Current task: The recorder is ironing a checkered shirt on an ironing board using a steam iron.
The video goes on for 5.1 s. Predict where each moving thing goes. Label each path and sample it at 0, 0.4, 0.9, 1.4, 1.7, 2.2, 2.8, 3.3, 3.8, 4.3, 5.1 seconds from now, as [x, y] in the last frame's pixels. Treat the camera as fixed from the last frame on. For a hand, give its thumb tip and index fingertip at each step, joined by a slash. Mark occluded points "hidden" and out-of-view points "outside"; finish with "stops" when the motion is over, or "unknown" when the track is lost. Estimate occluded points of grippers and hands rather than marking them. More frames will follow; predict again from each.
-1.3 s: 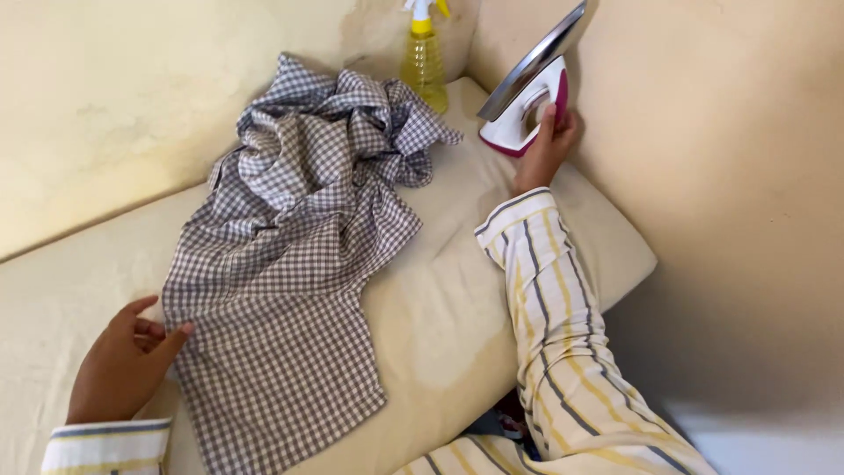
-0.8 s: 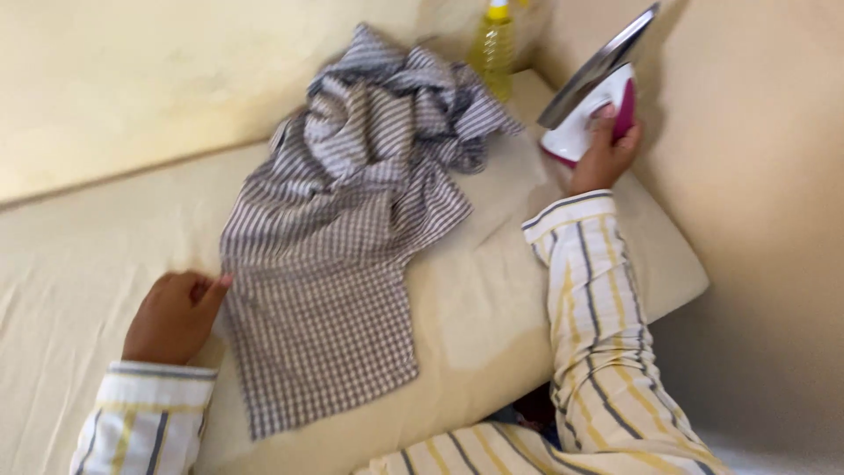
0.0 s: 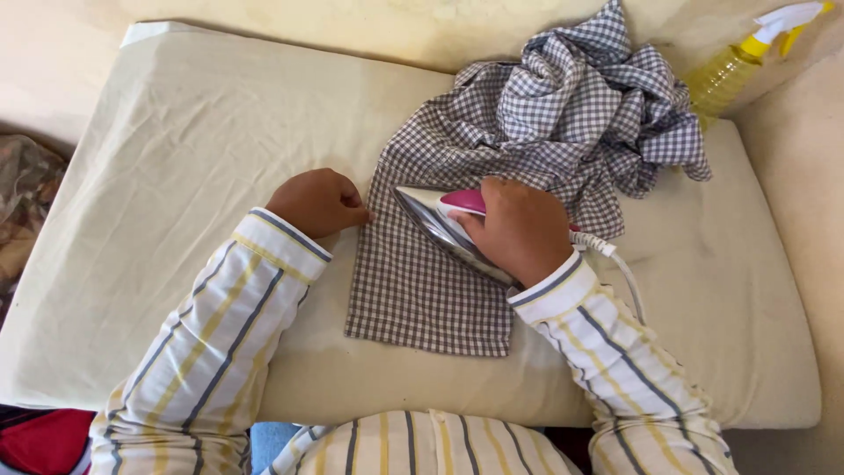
white and magenta steam iron: [475, 230] [456, 204] [461, 216] [451, 263] [436, 251] [437, 302] [469, 334] [432, 324] [460, 297] [453, 229] [449, 218]
left hand: [365, 216]/[351, 217] [367, 223]/[352, 226] [358, 235]/[349, 247] [348, 177]/[354, 168] [363, 189]/[374, 183] [360, 198]/[371, 185] [365, 209]/[374, 187] [365, 206]/[369, 184] [363, 207]/[374, 177] [360, 208]/[371, 171] [342, 183]/[369, 152]
right hand: [462, 216]/[493, 206] [433, 189]/[470, 184] [444, 207]/[480, 196] [430, 272]/[462, 249] [414, 252]/[447, 233] [412, 313]/[450, 291] [447, 361]/[482, 335] [416, 353]/[440, 323] [445, 303]/[472, 285] [436, 219]/[472, 209] [429, 213]/[463, 200]

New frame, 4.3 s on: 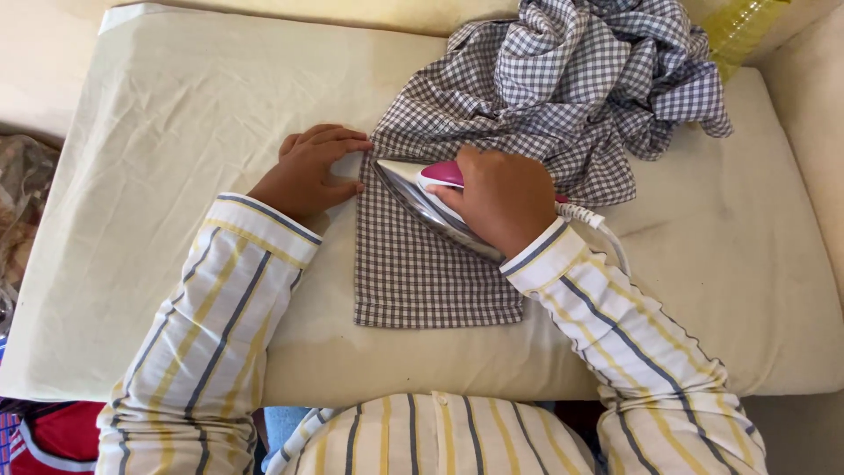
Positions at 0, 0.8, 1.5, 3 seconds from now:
white and magenta steam iron: [456, 199] [451, 189] [439, 203] [473, 291]
left hand: [360, 185]/[368, 146] [339, 160]/[365, 126] [348, 131]/[370, 131] [378, 167]/[376, 136]
right hand: [438, 190]/[475, 177] [430, 185]/[465, 168] [422, 199]/[455, 181] [453, 308]/[485, 284]

